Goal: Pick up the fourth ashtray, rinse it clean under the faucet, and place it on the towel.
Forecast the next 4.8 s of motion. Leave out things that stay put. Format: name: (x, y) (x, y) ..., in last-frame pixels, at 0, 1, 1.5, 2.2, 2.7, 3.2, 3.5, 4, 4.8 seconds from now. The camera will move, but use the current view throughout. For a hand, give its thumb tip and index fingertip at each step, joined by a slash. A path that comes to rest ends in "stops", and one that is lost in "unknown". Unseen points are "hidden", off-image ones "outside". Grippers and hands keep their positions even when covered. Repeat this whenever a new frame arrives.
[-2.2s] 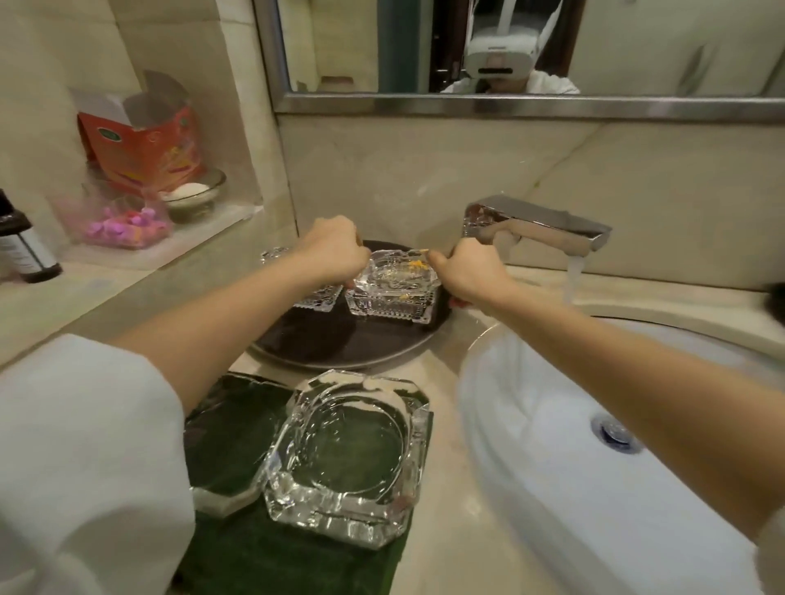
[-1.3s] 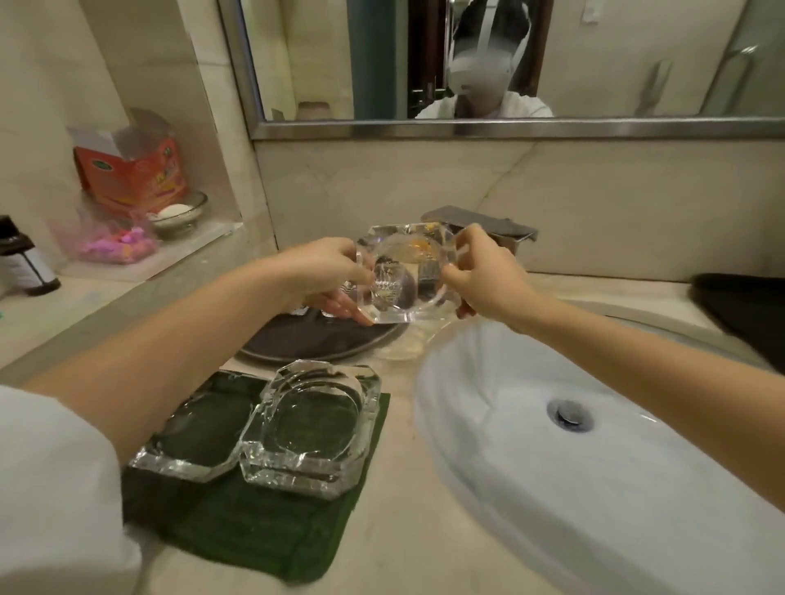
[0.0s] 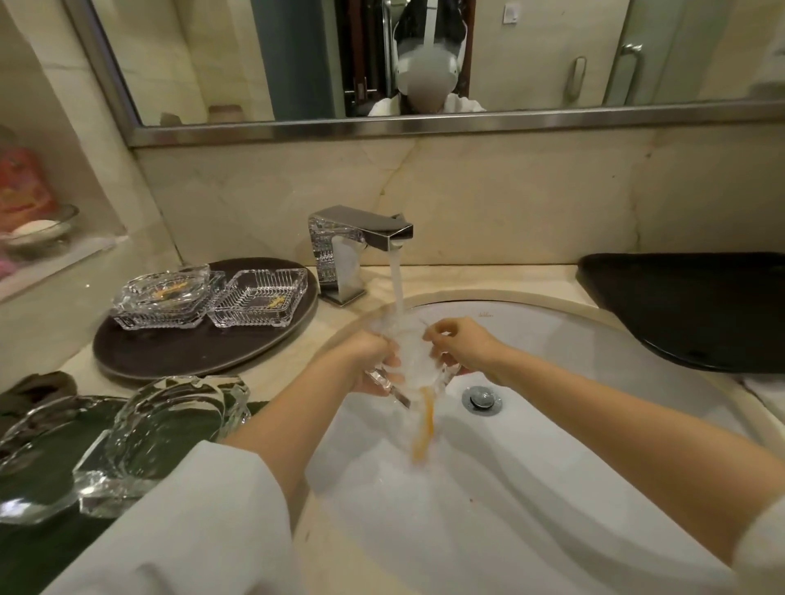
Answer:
octagonal clear glass ashtray: (411, 358) (417, 347) (417, 345) (418, 340) (413, 333) (403, 343) (412, 349) (417, 339) (405, 345)
left hand: (385, 360)/(400, 351) (397, 351)/(409, 337) (395, 366)/(408, 330) (387, 351)/(405, 324) (385, 285)/(420, 317) (399, 315)/(410, 314) (400, 310)/(406, 315) (386, 299)/(407, 334) (386, 338)/(397, 334)
right hand: (430, 334)/(422, 340) (416, 335)/(433, 322) (397, 346)/(432, 349) (448, 333)/(429, 336) (437, 318)/(419, 303) (392, 357)/(395, 318) (419, 319)/(413, 346) (434, 305)/(415, 301) (384, 378)/(371, 339)

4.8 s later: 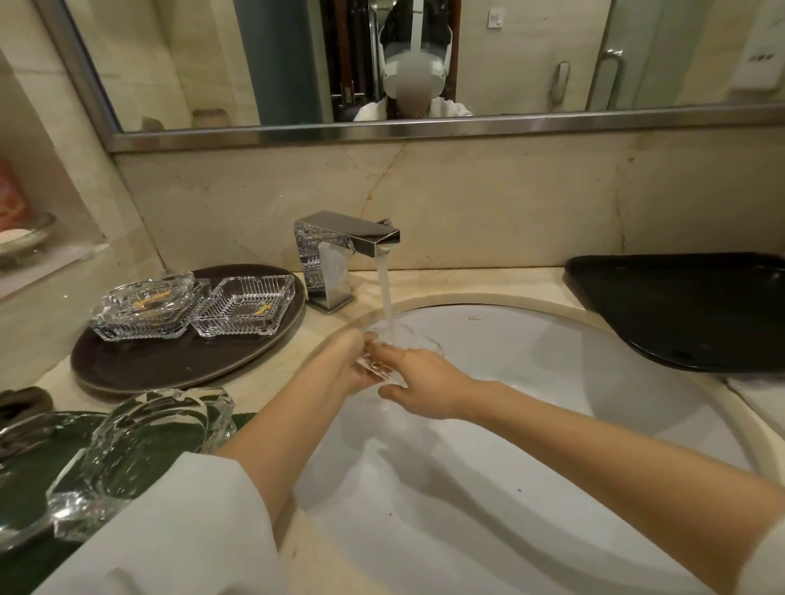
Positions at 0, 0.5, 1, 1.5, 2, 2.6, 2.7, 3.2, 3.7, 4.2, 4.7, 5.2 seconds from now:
octagonal clear glass ashtray: (395, 351) (380, 354) (389, 361) (387, 357) (400, 357) (410, 348) (411, 345) (434, 354) (352, 326) (73, 379) outside outside
left hand: (375, 343)/(387, 340) (370, 334)/(384, 334) (378, 330)/(386, 328) (368, 330)/(374, 315) (381, 336)/(384, 329) (374, 355)/(396, 324) (372, 347)/(391, 324) (399, 356)/(400, 345) (330, 319)/(330, 310) (88, 351)/(84, 368) outside/(1, 391) (21, 406)/(28, 394)
right hand: (374, 384)/(360, 345) (368, 379)/(374, 343) (404, 390)/(399, 380) (408, 392)/(388, 373) (422, 342)/(420, 355) (443, 337)/(416, 333) (445, 340)/(425, 335) (476, 348)/(451, 340) (388, 281)/(380, 258) (151, 348)/(164, 302) (47, 401)/(68, 391) (47, 413)/(90, 390)

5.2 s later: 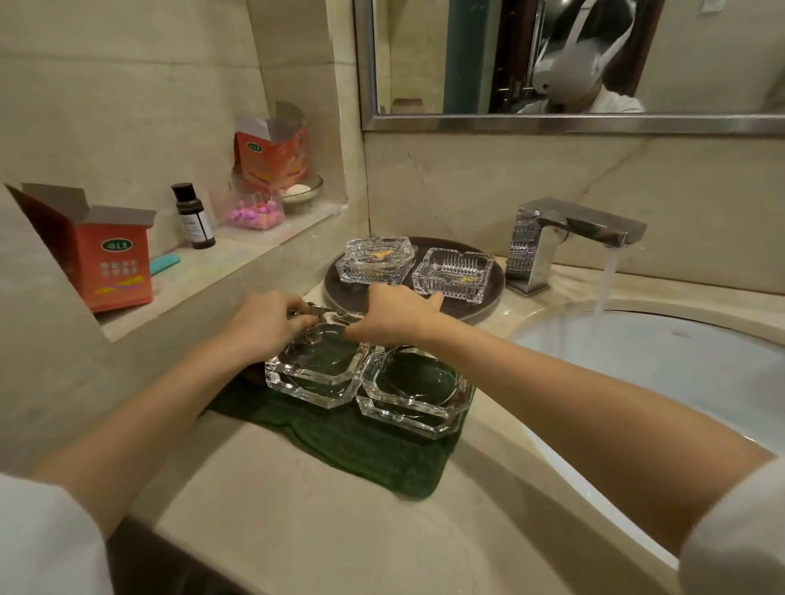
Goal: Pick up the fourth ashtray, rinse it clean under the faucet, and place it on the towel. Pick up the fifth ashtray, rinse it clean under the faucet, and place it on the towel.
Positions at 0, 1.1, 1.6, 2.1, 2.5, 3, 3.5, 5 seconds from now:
octagonal clear glass ashtray: (378, 254) (379, 253) (385, 234) (527, 255) (634, 326) (594, 344) (585, 351) (605, 347)
left hand: (316, 314)/(313, 307) (358, 247)/(346, 253) (355, 229)/(357, 230) (503, 245)/(506, 246) (606, 319)/(624, 312) (569, 347)/(590, 342) (568, 336)/(586, 335) (577, 333)/(596, 329)
right hand: (343, 322)/(367, 314) (415, 241)/(416, 246) (412, 223)/(416, 233) (559, 237)/(542, 247) (668, 316)/(660, 320) (648, 336)/(615, 312) (594, 369)/(597, 358) (579, 382)/(565, 340)

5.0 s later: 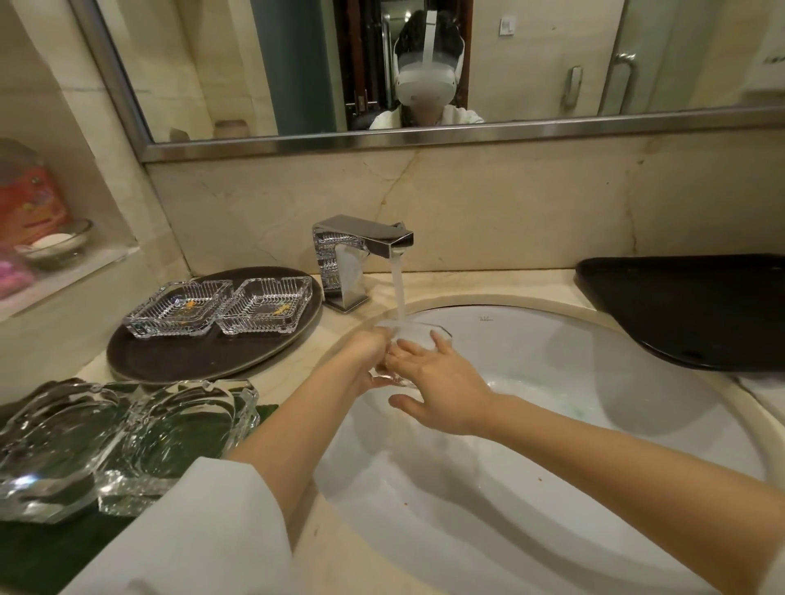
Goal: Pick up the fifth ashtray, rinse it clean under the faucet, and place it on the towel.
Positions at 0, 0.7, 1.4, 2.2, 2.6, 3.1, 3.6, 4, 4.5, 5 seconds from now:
octagonal clear glass ashtray: (411, 350) (411, 361) (410, 361) (418, 348) (413, 361) (418, 356) (415, 361) (422, 384) (429, 374) (323, 336)
left hand: (388, 341)/(403, 333) (382, 336)/(386, 338) (393, 323)/(394, 327) (405, 315)/(419, 343) (405, 337)/(412, 341) (400, 315)/(409, 345) (408, 310)/(405, 344) (407, 341)/(403, 364) (410, 343)/(406, 366) (290, 309)/(307, 332)
right hand: (387, 392)/(374, 352) (421, 394)/(432, 373) (422, 357)/(427, 313) (452, 343)/(437, 334) (419, 353)/(424, 332) (426, 342)/(423, 332) (426, 357)/(443, 347) (434, 368)/(439, 377) (441, 350)/(449, 363) (338, 358)/(337, 329)

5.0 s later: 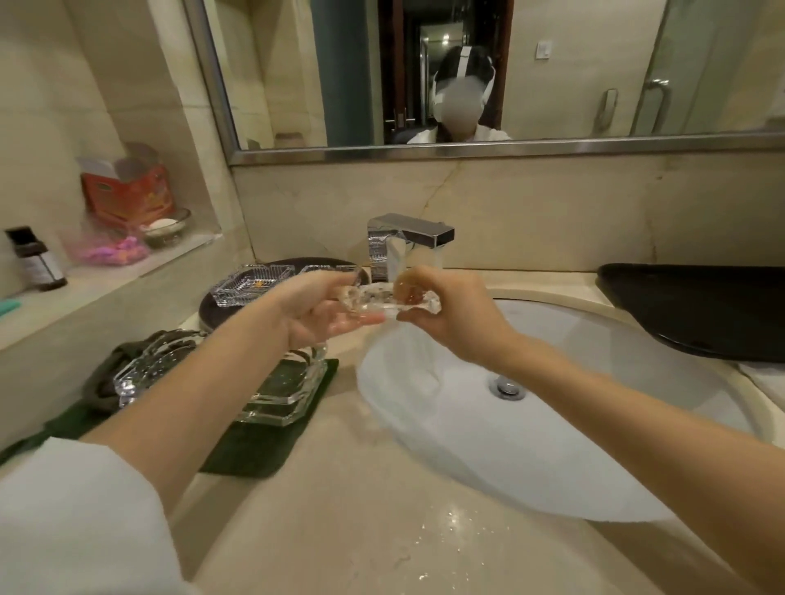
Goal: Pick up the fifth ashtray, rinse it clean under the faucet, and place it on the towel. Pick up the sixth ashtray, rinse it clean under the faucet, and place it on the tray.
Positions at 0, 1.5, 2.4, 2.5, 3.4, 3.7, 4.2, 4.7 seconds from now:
octagonal clear glass ashtray: (388, 298) (179, 350) stops
square ribbed glass ashtray: (329, 271) (329, 271) (322, 285) (322, 282) (432, 281) (467, 319) (460, 335) (456, 354)
left hand: (362, 277)/(370, 300) (203, 295)/(194, 277) (289, 281)/(292, 278) (289, 283)/(293, 279) (407, 304)/(410, 288) (442, 322)/(454, 311) (440, 328)/(440, 329) (437, 328)/(436, 340)
right hand: (397, 317)/(398, 294) (247, 312)/(230, 309) (348, 278)/(353, 279) (347, 273)/(352, 274) (456, 253)/(451, 228) (493, 290)/(478, 277) (476, 322)/(469, 313) (462, 324)/(456, 321)

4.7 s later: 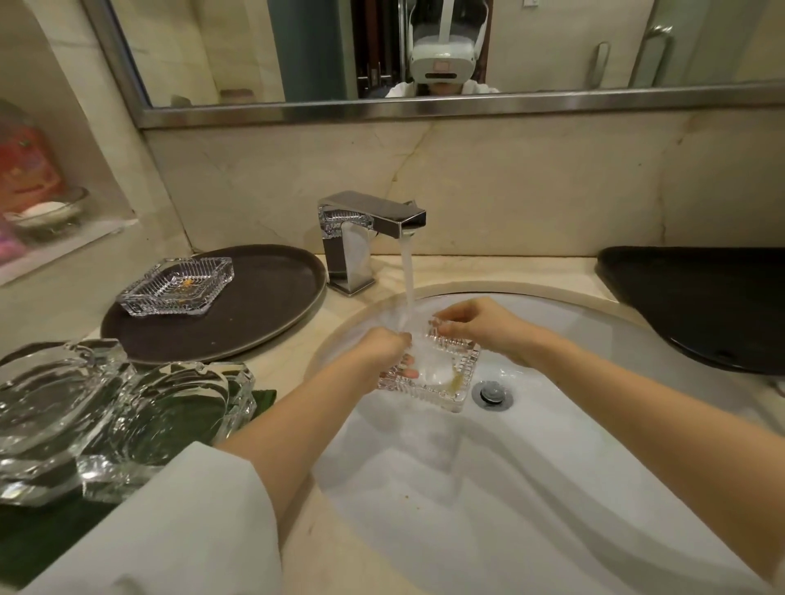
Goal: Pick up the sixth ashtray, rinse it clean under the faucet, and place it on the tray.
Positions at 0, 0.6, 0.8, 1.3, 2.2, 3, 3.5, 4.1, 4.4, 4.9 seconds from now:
square ribbed glass ashtray: (429, 364) (413, 348) (410, 349) (423, 340) (418, 339) (435, 326) (419, 343) (428, 363) (430, 348) (429, 338)
left hand: (407, 335)/(406, 346) (387, 348)/(402, 345) (384, 350)/(399, 346) (394, 347)/(409, 338) (400, 336)/(414, 327) (414, 283)/(436, 313) (420, 333)/(420, 330) (409, 298)/(419, 320) (399, 297)/(413, 320) (423, 320)/(425, 343)
right hand: (436, 329)/(430, 323) (448, 384)/(421, 357) (440, 387)/(425, 343) (424, 374)/(391, 361) (407, 381)/(389, 336) (436, 309)/(427, 318) (424, 299)/(437, 324) (420, 304)/(423, 324) (449, 311)/(430, 339) (405, 366)/(404, 352)

